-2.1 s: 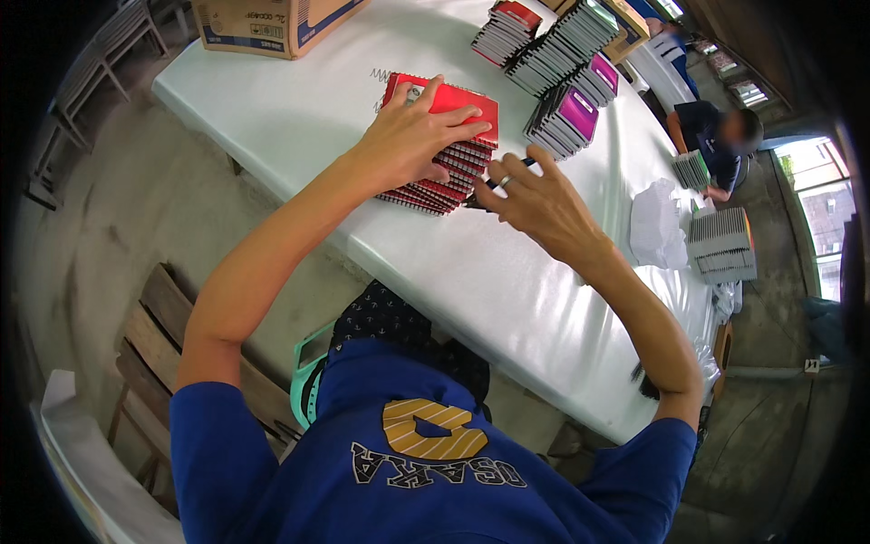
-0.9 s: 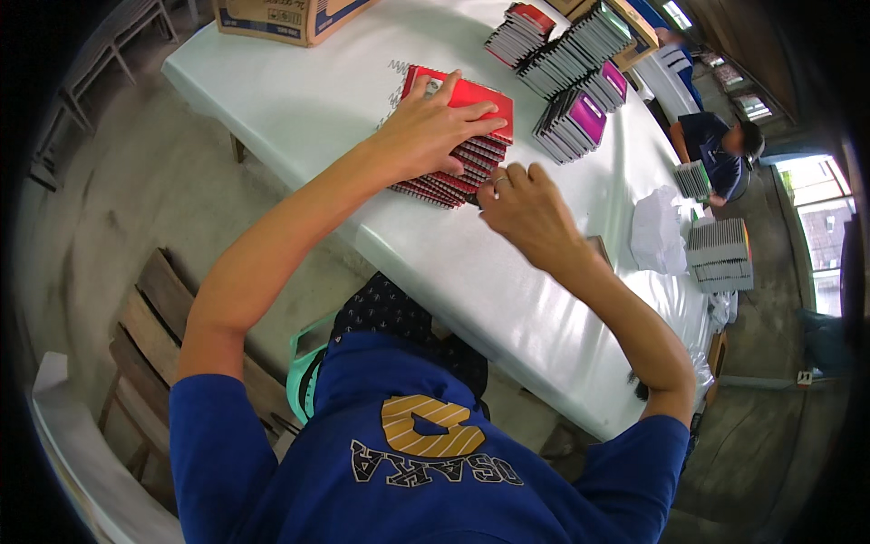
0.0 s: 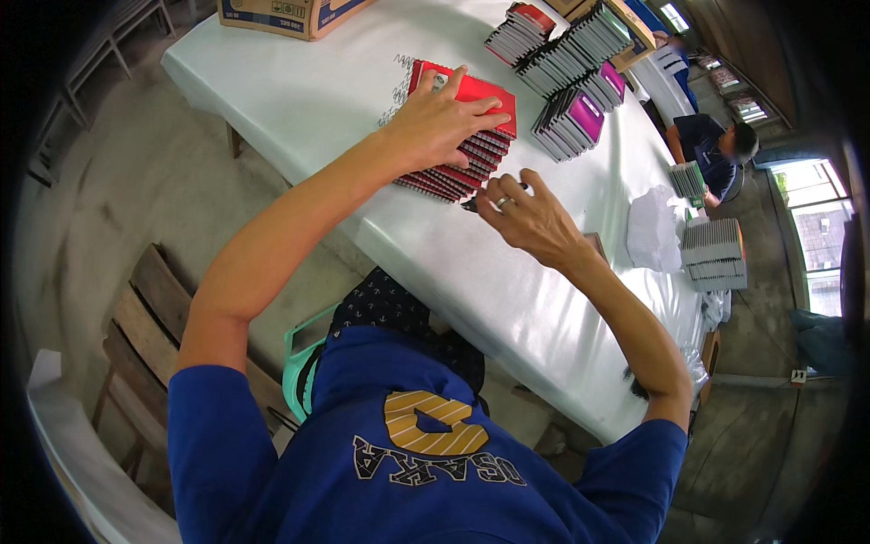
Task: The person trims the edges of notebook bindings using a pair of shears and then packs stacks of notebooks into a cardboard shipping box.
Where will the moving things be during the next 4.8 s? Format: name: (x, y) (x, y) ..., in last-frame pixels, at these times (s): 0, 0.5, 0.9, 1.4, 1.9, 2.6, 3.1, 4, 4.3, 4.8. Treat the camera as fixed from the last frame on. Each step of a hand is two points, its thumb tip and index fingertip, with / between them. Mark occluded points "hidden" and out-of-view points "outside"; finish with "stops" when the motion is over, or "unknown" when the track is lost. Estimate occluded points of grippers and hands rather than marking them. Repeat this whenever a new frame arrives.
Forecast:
blue-handled cutting pliers: (489, 199) (496, 196) (477, 199) (488, 193) (484, 195) (479, 202) (503, 216) (513, 233) (485, 206) (480, 206)
right hand: (501, 215)/(488, 198) (491, 215)/(475, 195) (496, 215)/(501, 204) (504, 210)/(483, 193) (497, 213)/(488, 198) (485, 221)/(478, 208) (506, 232)/(514, 209) (522, 250)/(526, 219) (510, 223)/(486, 198) (492, 226)/(492, 201)

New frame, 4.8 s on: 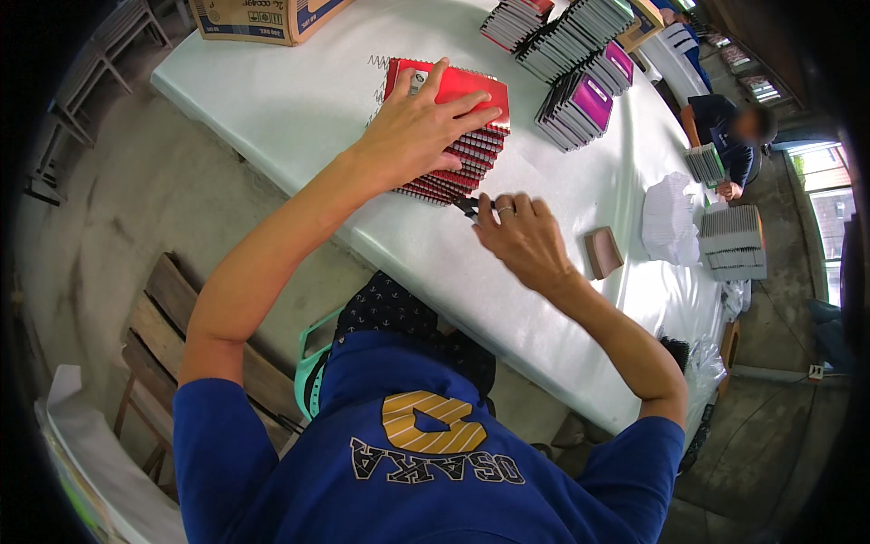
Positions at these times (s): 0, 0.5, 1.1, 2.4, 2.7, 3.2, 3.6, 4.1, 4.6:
stack of red spiral notebooks: (450, 131) (450, 131) (446, 149) (516, 180) stops
blue-handled cutting pliers: (477, 208) (547, 235) (547, 235) (547, 235) (552, 241) (563, 255) (507, 221) (506, 205) (502, 211)
left hand: (455, 160)/(498, 109) (453, 163)/(501, 110) (378, 173)/(367, 172) (524, 98)/(525, 69) (481, 171)/(483, 145) (484, 179)/(496, 149) (505, 162)/(539, 174) (500, 159)/(543, 170) (506, 161)/(549, 174)
right hand: (491, 228)/(490, 201) (544, 192)/(544, 175) (486, 105)/(442, 122) (533, 236)/(554, 215) (541, 259)/(558, 240) (540, 254)/(549, 252) (529, 195)/(460, 208) (518, 180)/(466, 201) (515, 187)/(466, 206)

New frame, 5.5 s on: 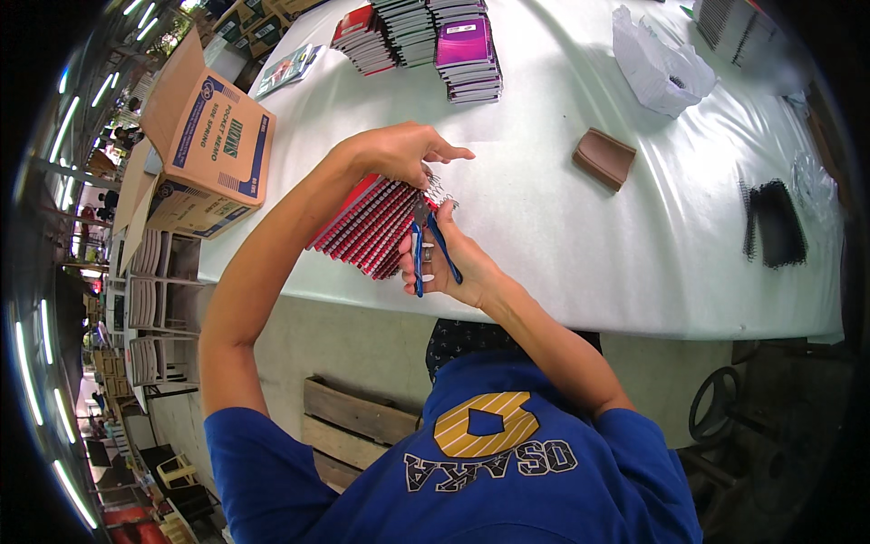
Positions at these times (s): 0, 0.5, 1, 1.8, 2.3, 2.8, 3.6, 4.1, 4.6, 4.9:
blue-handled cutting pliers: (427, 242) (433, 243) (438, 231) (444, 235) (442, 253) (449, 255) (452, 254) (449, 255) (452, 258) (456, 250)
left hand: (421, 185)/(471, 153) (423, 183)/(470, 158) (426, 181)/(471, 161) (428, 190)/(477, 170) (430, 201)/(477, 173) (433, 204)/(474, 181) (435, 203)/(476, 184) (433, 200)/(463, 188) (436, 205)/(464, 194) (436, 203)/(467, 188)
right hand: (448, 196)/(410, 252) (453, 197)/(410, 251) (454, 191)/(426, 246) (459, 198)/(431, 250) (456, 210)/(424, 265) (463, 216)/(432, 269) (465, 214)/(432, 267) (461, 212)/(433, 267) (462, 220)/(436, 270) (467, 211)/(442, 261)

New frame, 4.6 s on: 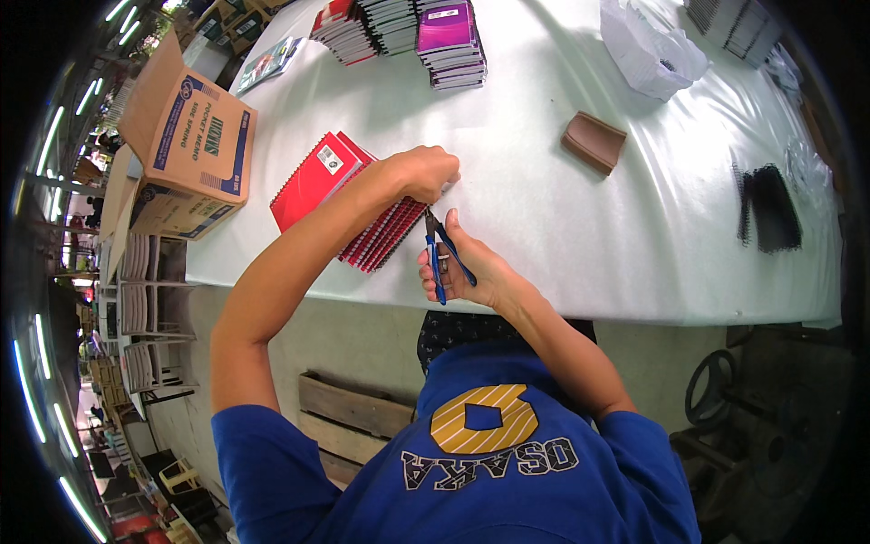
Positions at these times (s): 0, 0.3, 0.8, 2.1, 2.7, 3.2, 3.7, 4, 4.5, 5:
stack of red spiral notebooks: (349, 201) (349, 201) (349, 201) (349, 201) (349, 201) (349, 201) (349, 201) (349, 201) (349, 201) (330, 202)
blue-handled cutting pliers: (440, 248) (445, 239) (451, 244) (453, 232) (457, 231) (605, 193) (605, 193) (605, 193) (605, 193) (498, 239)
bunch of black wire offcuts: hidden hidden hidden hidden hidden hidden (585, 170) (635, 109) (657, 61) hidden
left hand: (422, 193)/(451, 181) (423, 191)/(454, 174) (429, 183)/(447, 175) (439, 188)/(443, 178) (441, 191)/(452, 173) (491, 201)/(514, 171) (597, 192)/(611, 139) (593, 200)/(598, 126) (377, 292)/(311, 282) (382, 244)/(326, 226)
right hand: (450, 208)/(425, 261) (455, 198)/(430, 251) (455, 205)/(434, 254) (455, 196)/(440, 244) (455, 195)/(445, 240) (538, 203)/(556, 173) (615, 154)/(572, 136) (660, 102)/(628, 80) (653, 59)/(661, 58) (571, 243)/(563, 216)

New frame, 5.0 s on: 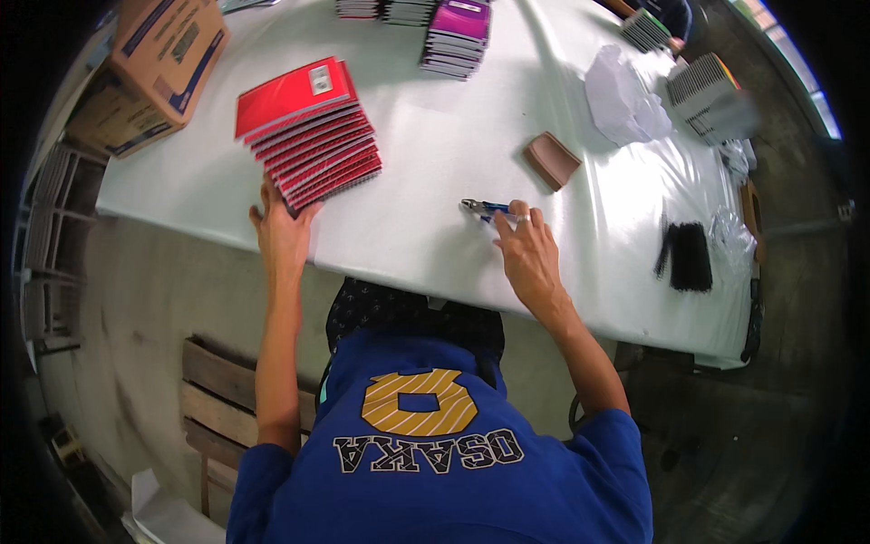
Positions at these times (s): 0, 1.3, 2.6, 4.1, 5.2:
blue-handled cutting pliers: (492, 211) (310, 98) (313, 97) (304, 96) (322, 116)
left hand: (317, 204)/(266, 170) (348, 92)/(344, 74) (341, 132)/(350, 70) (348, 130)/(350, 70) (340, 132)/(353, 68)
right hand: (507, 243)/(507, 217) (412, 98)/(386, 89) (404, 82)/(367, 74) (398, 84)/(370, 79) (424, 110)/(408, 103)

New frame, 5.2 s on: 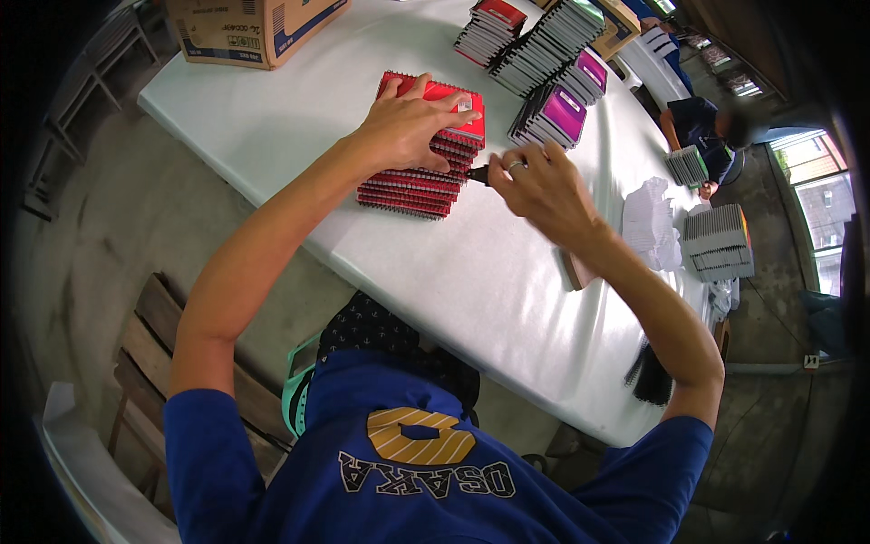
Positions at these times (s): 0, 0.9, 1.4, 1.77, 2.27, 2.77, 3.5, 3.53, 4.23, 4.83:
blue-handled cutting pliers: (489, 173) (498, 176) (484, 181) (488, 183) (480, 187) (463, 196) (475, 203) (475, 205) (468, 210) (468, 217)
right hand: (519, 187)/(511, 175) (518, 184)/(496, 166) (509, 194)/(504, 181) (501, 196)/(490, 187) (500, 191)/(476, 183) (473, 206)/(476, 187) (489, 216)/(480, 200) (490, 218)/(478, 201) (484, 221)/(468, 211) (488, 225)/(492, 221)

